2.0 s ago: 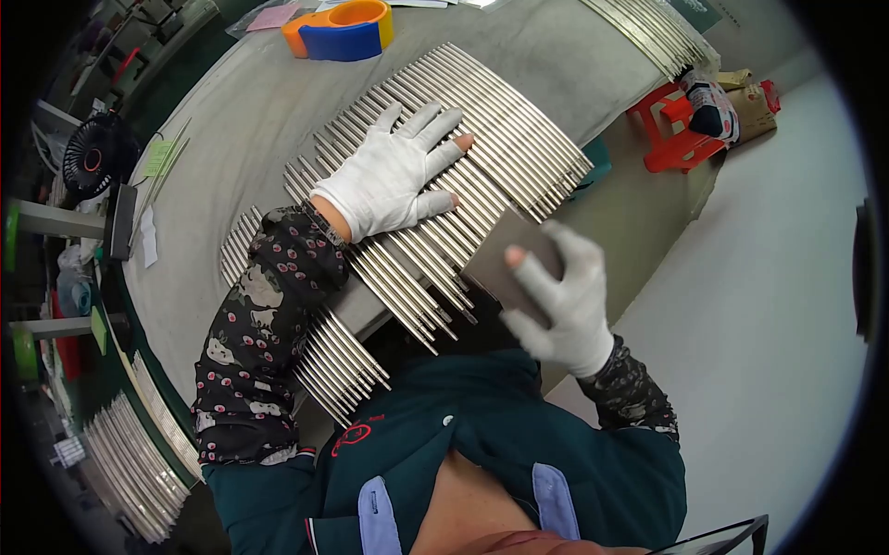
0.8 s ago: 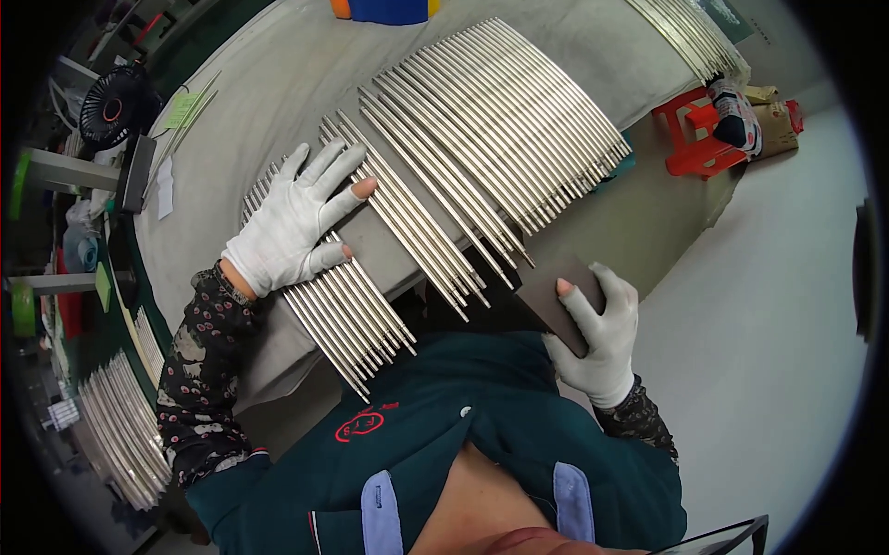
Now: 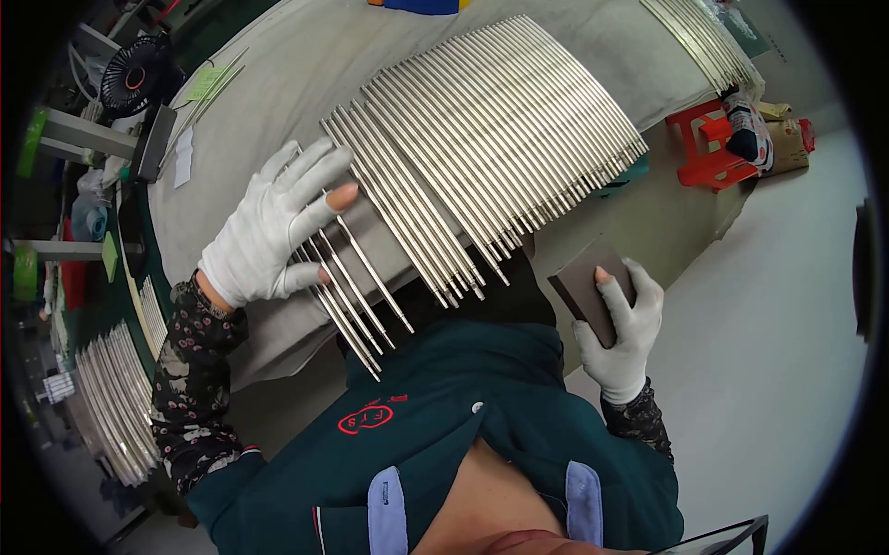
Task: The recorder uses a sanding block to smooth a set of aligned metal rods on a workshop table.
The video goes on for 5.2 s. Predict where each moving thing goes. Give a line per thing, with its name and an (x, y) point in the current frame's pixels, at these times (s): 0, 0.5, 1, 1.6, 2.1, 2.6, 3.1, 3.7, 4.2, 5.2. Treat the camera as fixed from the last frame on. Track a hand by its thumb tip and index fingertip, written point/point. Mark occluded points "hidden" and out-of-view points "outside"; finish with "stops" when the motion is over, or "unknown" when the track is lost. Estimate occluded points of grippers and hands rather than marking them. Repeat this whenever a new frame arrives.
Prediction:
dark sanding block: (592, 289) (544, 321) (505, 316) (494, 325) (524, 254) (504, 230) (501, 228) (648, 164) (669, 139) (654, 112)
single metal rod: hidden hidden hidden hidden hidden hidden (397, 176) (538, 69) (571, 56) (569, 62)
left hand: (332, 287)/(361, 184) (442, 227)/(466, 155) (420, 191)/(425, 117) (404, 167)/(419, 110) (363, 110)/(340, 88) (361, 108)/(344, 94) (341, 88)/(314, 85) (507, 11)/(516, 27) (560, 19)/(554, 29) (561, 34)/(550, 33)
right hand: (582, 321)/(602, 272) (539, 355)/(546, 307) (502, 356)/(501, 308) (488, 360)/(493, 315) (498, 290)/(542, 232) (486, 272)/(514, 205) (478, 265)/(524, 208) (603, 176)/(678, 158) (648, 156)/(687, 131) (643, 141)/(661, 100)

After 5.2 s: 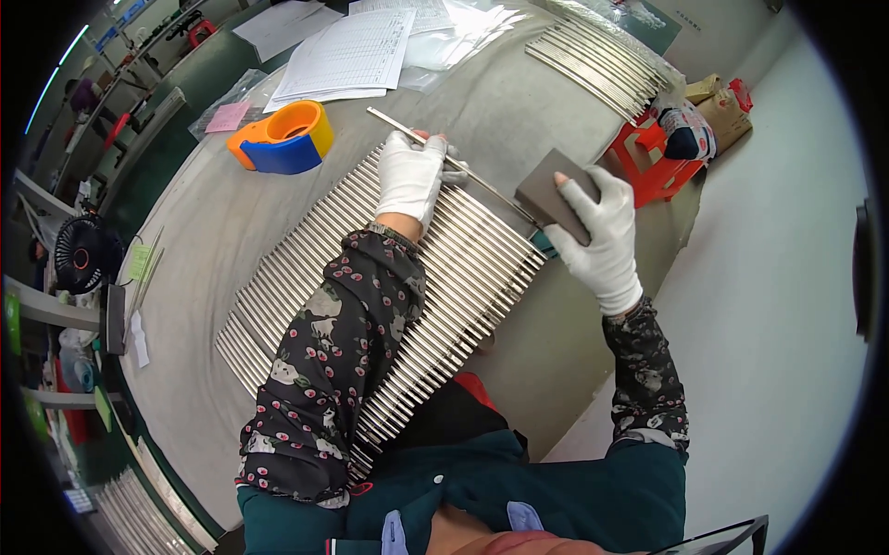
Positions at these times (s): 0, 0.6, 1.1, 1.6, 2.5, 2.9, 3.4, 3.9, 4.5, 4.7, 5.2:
dark sanding block: (557, 196) (522, 196) (535, 156) (547, 147) (564, 176) (532, 195) (569, 194) (583, 191) (544, 170) (509, 151) (518, 183)
single metal rod: (457, 165) (456, 164) (456, 159) (461, 160) (459, 162) (454, 162) (456, 164) (461, 165) (458, 163) (459, 164) (462, 183)
left hand: (441, 136)/(431, 138) (440, 134)/(432, 137) (444, 136)/(433, 140) (447, 136)/(435, 139) (443, 134)/(430, 136) (441, 134)/(428, 135) (441, 134)/(428, 137) (450, 132)/(431, 140) (424, 123)/(430, 141) (429, 123)/(433, 144) (441, 146)/(438, 123)
right hand: (552, 231)/(561, 180) (536, 214)/(543, 168) (522, 196)/(523, 152) (528, 188)/(534, 140) (553, 213)/(557, 168) (532, 229)/(535, 185) (567, 221)/(574, 178) (572, 220)/(583, 178) (541, 204)/(548, 156) (508, 182)/(508, 138) (521, 216)/(522, 165)

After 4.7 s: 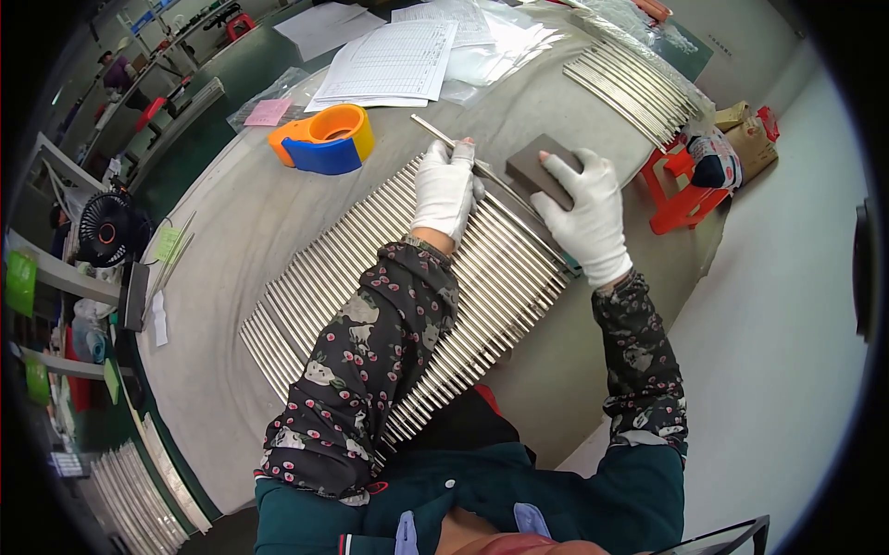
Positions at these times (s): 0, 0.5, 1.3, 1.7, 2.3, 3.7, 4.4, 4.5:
dark sanding block: (543, 171) (550, 202) (592, 298) (568, 293) (623, 265) (599, 299) (606, 256) (584, 248)
row of metal rods: (407, 298) (407, 298) (424, 305) (417, 304) hidden (425, 306) (416, 304) (417, 303)
single metal rod: (493, 179) (495, 198) hidden hidden hidden hidden hidden hidden
left hand: (467, 137)/(469, 158) (477, 161)/(475, 137) (434, 179)/(434, 140) (502, 264)/(509, 207) unknown
right hand: (540, 201)/(543, 158) (549, 234)/(554, 184) (585, 328)/(599, 288) (562, 329)/(571, 283) (612, 291)/(630, 255) (592, 330)/(603, 290) (596, 290)/(612, 245) (578, 277)/(588, 232)

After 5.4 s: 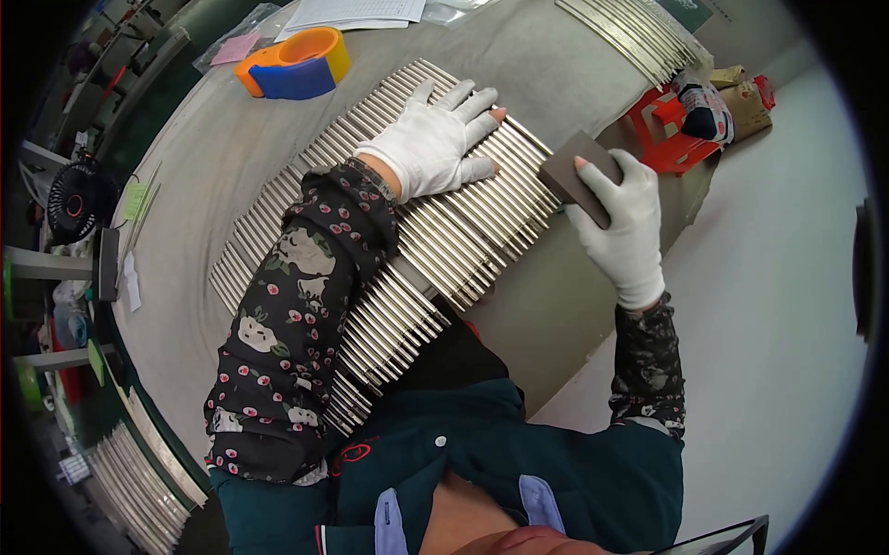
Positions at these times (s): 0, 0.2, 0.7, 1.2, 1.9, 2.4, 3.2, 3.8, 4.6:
dark sanding block: (581, 178) (604, 268) (571, 262) (502, 200) (564, 238) (584, 259) (536, 236) (545, 313) (525, 312)
left hand: (494, 171)/(493, 110) (495, 166)/(494, 108) (422, 233)/(440, 163) (426, 238)/(442, 165) (431, 234)/(443, 161) (437, 237)/(442, 160) (441, 233)/(446, 159) (423, 229)/(438, 149) (361, 263)/(359, 182)
right hand: (579, 206)/(584, 163) (602, 291)/(611, 249) (565, 296)/(576, 252) (509, 242)/(503, 193) (558, 275)/(565, 227) (578, 289)/(587, 243) (527, 270)/(533, 222) (540, 341)/(546, 299) (524, 343)/(526, 300)

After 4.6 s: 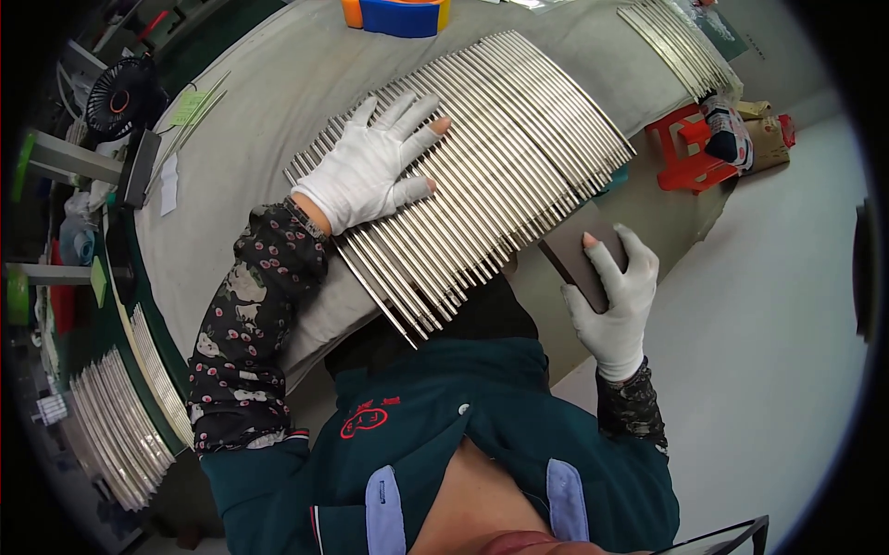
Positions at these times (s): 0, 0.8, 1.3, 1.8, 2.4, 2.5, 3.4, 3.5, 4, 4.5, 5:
dark sanding block: (583, 254) (525, 201) (564, 243) (579, 273) (498, 317) (509, 322) (468, 228) (498, 271) (523, 276) (527, 285) (520, 288)
left hand: (438, 189)/(448, 116) (431, 204)/(436, 132) unknown
right hand: (576, 287)/(589, 239) (519, 237)/(526, 185) (550, 276)/(567, 226) (572, 305)/(580, 257) (498, 355)/(497, 307) (508, 358)/(505, 310) (468, 265)/(467, 210) (488, 300)/(491, 246) (514, 312)/(525, 260) (519, 321)/(527, 269) (509, 321)/(526, 271)

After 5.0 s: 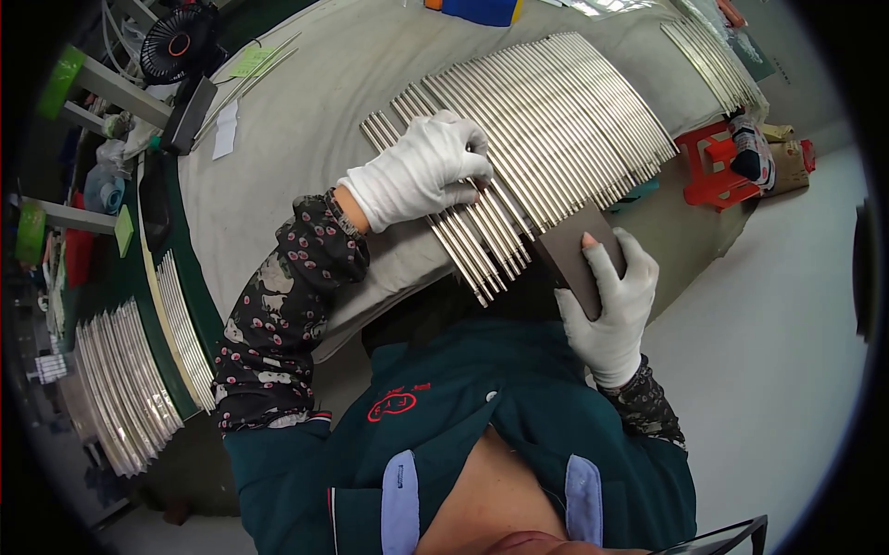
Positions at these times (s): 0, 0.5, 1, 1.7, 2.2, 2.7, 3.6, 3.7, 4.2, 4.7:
dark sanding block: (579, 258) (604, 246) (628, 206) (608, 172) (608, 179) (616, 181) (590, 266) (568, 285) (510, 293) (544, 279)
single metal rod: (472, 180) (467, 176) (488, 159) (491, 163) (491, 164) (490, 165) hidden hidden hidden hidden
left hand: (476, 199)/(480, 181) (468, 213)/(472, 185) (510, 181)/(506, 168) (519, 177)/(511, 169) (519, 180)/(512, 171) (518, 180)/(510, 171) (438, 169)/(443, 114) (451, 161)/(451, 105) (467, 150)/(467, 97) (458, 150)/(461, 87)
right hand: (564, 292)/(589, 240) (587, 276)/(615, 228) (616, 236)/(640, 191) (597, 206)/(608, 154) (598, 219)/(604, 165) (605, 216)/(615, 165) (588, 300)/(597, 248) (565, 324)/(569, 272) (519, 303)/(514, 301) (550, 305)/(554, 268)

